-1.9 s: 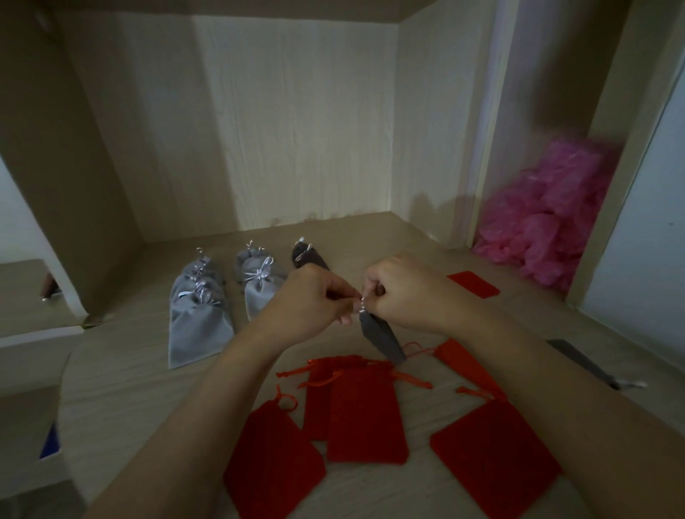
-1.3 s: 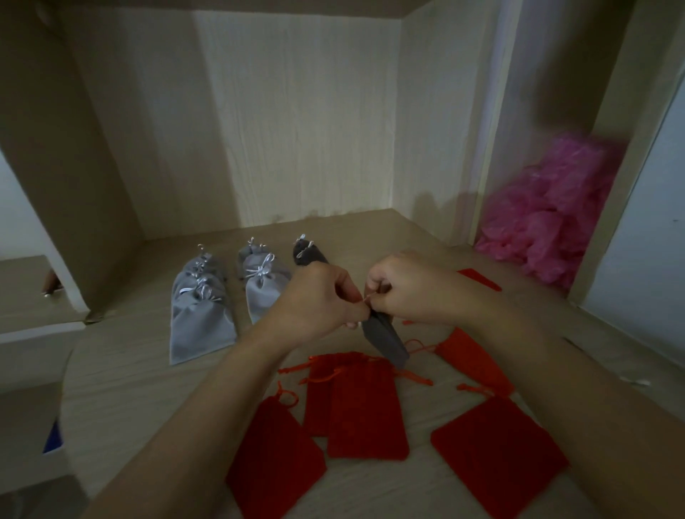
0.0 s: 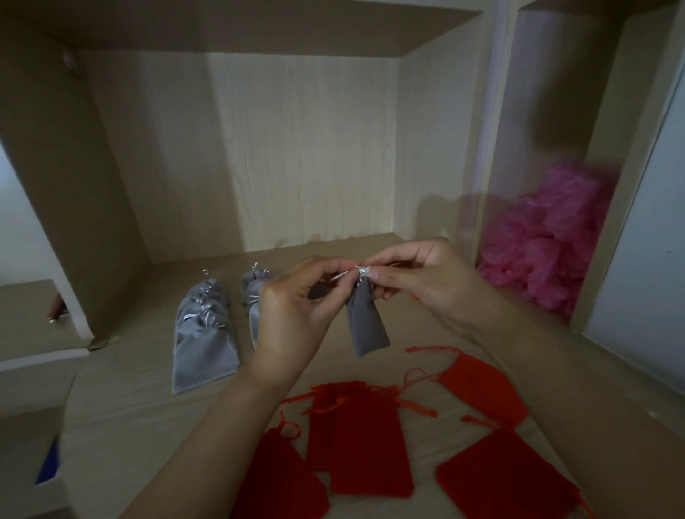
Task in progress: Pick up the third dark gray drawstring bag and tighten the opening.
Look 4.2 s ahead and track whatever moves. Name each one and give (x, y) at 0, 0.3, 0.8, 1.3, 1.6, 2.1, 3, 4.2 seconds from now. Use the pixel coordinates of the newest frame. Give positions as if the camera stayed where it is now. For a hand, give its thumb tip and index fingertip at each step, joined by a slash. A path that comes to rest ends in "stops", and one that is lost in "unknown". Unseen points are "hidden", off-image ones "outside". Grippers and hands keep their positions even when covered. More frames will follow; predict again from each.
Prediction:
dark gray drawstring bag: (366, 320) (356, 316) (352, 316) (351, 314) (356, 318) (345, 311) (360, 312) (347, 309)
left hand: (353, 269)/(355, 255) (352, 265)/(350, 247) (349, 267)/(325, 264) (345, 258)/(346, 254) (347, 259)/(337, 255) (343, 258)/(349, 261) (338, 277)/(343, 271) (358, 289)/(343, 270)
right hand: (364, 275)/(356, 269) (361, 272)/(354, 257) (360, 269)/(352, 257) (358, 265)/(352, 257) (360, 265)/(357, 261) (353, 266)/(351, 261) (353, 269)/(358, 272) (360, 271)/(357, 266)

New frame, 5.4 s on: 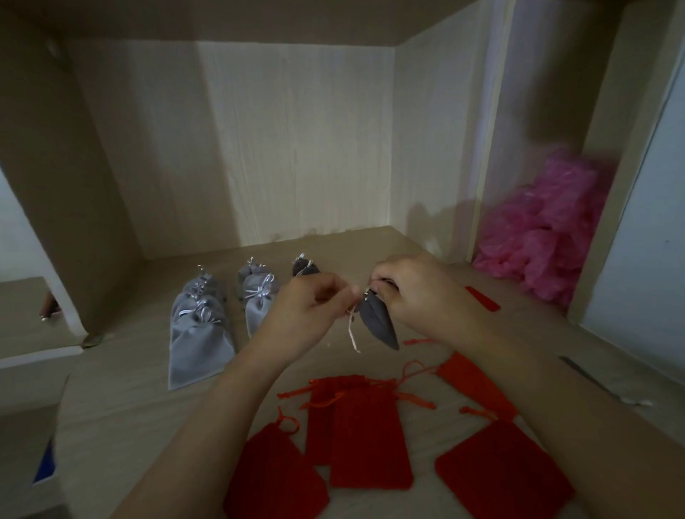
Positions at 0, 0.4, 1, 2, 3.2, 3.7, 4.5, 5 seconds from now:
dark gray drawstring bag: (378, 320) (377, 321) (341, 321) (337, 309) (345, 310) (358, 320) (349, 308) (350, 314)
left hand: (359, 286)/(359, 303) (345, 294)/(354, 304) (342, 275)/(353, 273) (333, 269)/(337, 257) (330, 277)/(335, 264) (341, 287)/(351, 269) (344, 268)/(348, 246) (345, 259)/(351, 250)
right hand: (374, 277)/(374, 288) (374, 276)/(371, 283) (367, 290)/(371, 305) (340, 276)/(334, 263) (344, 276)/(332, 257) (346, 285)/(357, 269) (345, 264)/(346, 258) (343, 267)/(349, 260)

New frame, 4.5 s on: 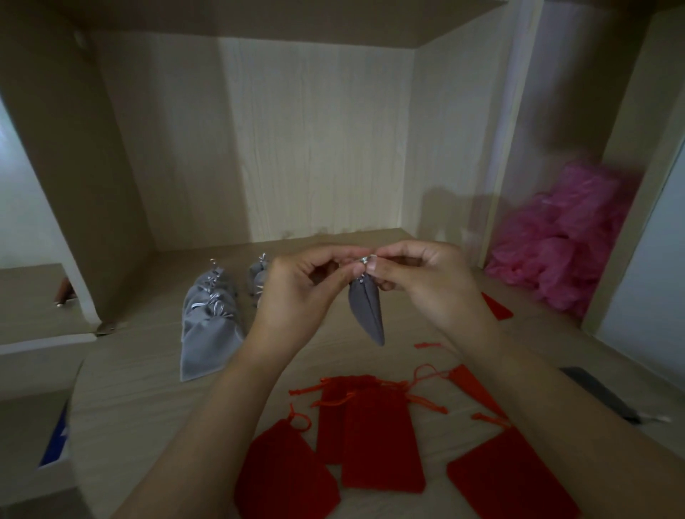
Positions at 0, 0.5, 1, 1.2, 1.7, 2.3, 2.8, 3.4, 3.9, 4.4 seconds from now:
dark gray drawstring bag: (366, 307) (367, 313) (361, 304) (359, 308) (373, 311) (391, 300) (384, 311) (378, 324) (376, 328) (366, 330)
left hand: (363, 267)/(368, 246) (364, 259)/(371, 249) (356, 253)/(369, 249) (361, 259)/(375, 253) (357, 255)/(367, 253) (356, 264)/(365, 258) (362, 267)/(368, 256) (363, 291)/(368, 272) (365, 288)/(365, 281) (373, 288)/(380, 272)
right hand: (363, 264)/(365, 257) (362, 266)/(368, 260) (358, 260)/(362, 254) (362, 268)/(369, 262) (361, 261)/(365, 258) (367, 262)/(362, 262) (367, 268)/(366, 273) (360, 288)/(366, 289) (367, 286)/(363, 283) (376, 277)/(377, 292)

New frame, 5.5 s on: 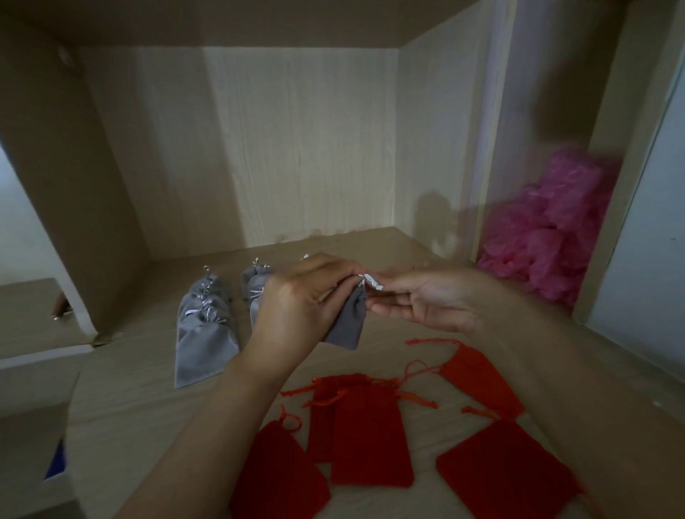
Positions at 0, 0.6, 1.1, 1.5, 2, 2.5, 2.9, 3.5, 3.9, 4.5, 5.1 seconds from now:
dark gray drawstring bag: (347, 319) (364, 332) (352, 329) (356, 337) (343, 340) (346, 336) (364, 334) (372, 331) (358, 316) (348, 310) (349, 303)
left hand: (354, 270)/(362, 270) (371, 281)/(378, 279) (362, 279)/(371, 268) (370, 284)/(381, 272) (374, 292)/(371, 262) (370, 283)/(375, 277) (368, 275)/(363, 276) (353, 280)/(353, 280) (343, 273)/(344, 277) (335, 265)/(338, 274) (336, 295)/(325, 283)
right hand: (363, 282)/(357, 285) (383, 286)/(390, 295) (370, 281)/(374, 288) (377, 295)/(370, 294) (371, 303)/(379, 306) (375, 297)/(373, 295) (376, 293)/(380, 293) (371, 291)/(375, 293) (365, 290)/(374, 294) (349, 287)/(349, 296) (373, 297)/(376, 301)

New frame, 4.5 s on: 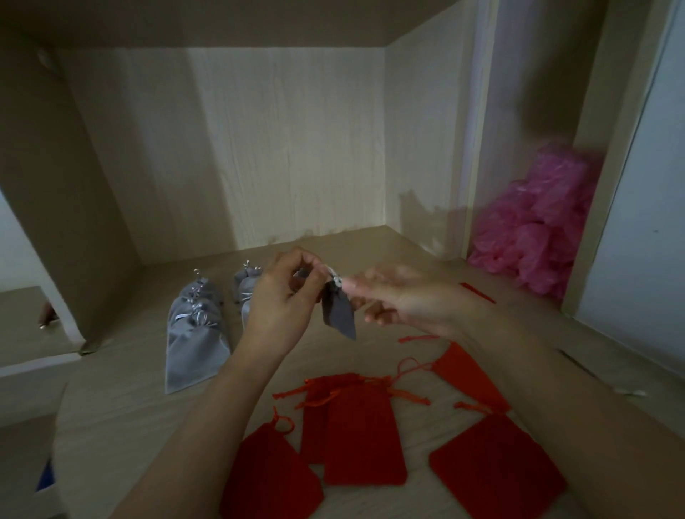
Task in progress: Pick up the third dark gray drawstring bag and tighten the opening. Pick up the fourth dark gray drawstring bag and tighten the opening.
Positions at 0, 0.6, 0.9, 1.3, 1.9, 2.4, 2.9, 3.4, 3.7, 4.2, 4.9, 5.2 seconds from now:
dark gray drawstring bag: (338, 309) (340, 303) (308, 282) (316, 288) (307, 290) stops
dark gray drawstring bag: (581, 366) (581, 366) (581, 366) (581, 366) (581, 366) (585, 391) (483, 330) (366, 301) (326, 308) (345, 305) (334, 298) (337, 331)
left hand: (324, 265)/(327, 274) (327, 295)/(315, 283) (290, 275)/(274, 264) (313, 278)/(293, 271) (376, 345)/(367, 342) (398, 408)/(382, 396) (405, 326)/(404, 316) (332, 280)/(346, 276) (297, 270)/(310, 276) (282, 285)/(292, 305) (279, 267)/(276, 284) (301, 281)/(309, 277)
right hand: (338, 287)/(339, 295) (364, 296)/(367, 300) (396, 313)/(398, 302) (394, 312)/(395, 303) (389, 297)/(384, 294) (568, 410)/(589, 393) (486, 293)/(489, 300) (334, 273)/(342, 253) (358, 291)/(339, 268) (380, 283)/(368, 284) (364, 251)/(373, 255) (335, 286)/(325, 273)

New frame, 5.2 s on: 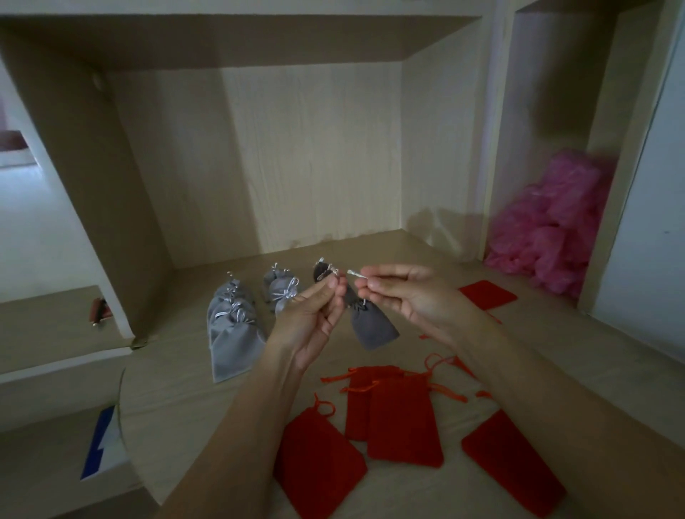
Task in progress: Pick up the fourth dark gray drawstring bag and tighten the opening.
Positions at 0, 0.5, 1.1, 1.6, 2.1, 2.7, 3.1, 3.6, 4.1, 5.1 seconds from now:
dark gray drawstring bag: (374, 324) (380, 325) (379, 338) (366, 341) (391, 299) (391, 303) (368, 295) (369, 310) (387, 308) (382, 312)
left hand: (336, 281)/(346, 276) (361, 289)/(370, 291) (360, 297)/(365, 287) (362, 293)/(358, 291) (399, 322)/(395, 317) (392, 333)/(391, 323) (372, 300)/(379, 305) (365, 297)/(372, 294) (363, 297)/(365, 291) (360, 296)/(365, 295)
right hand: (369, 285)/(361, 273) (360, 288)/(373, 281) (365, 299)/(365, 300) (359, 296)/(352, 285) (414, 284)/(415, 279) (390, 271)/(389, 277) (395, 296)/(390, 294) (368, 313)/(379, 322) (370, 292)/(366, 294) (369, 287)/(367, 283)

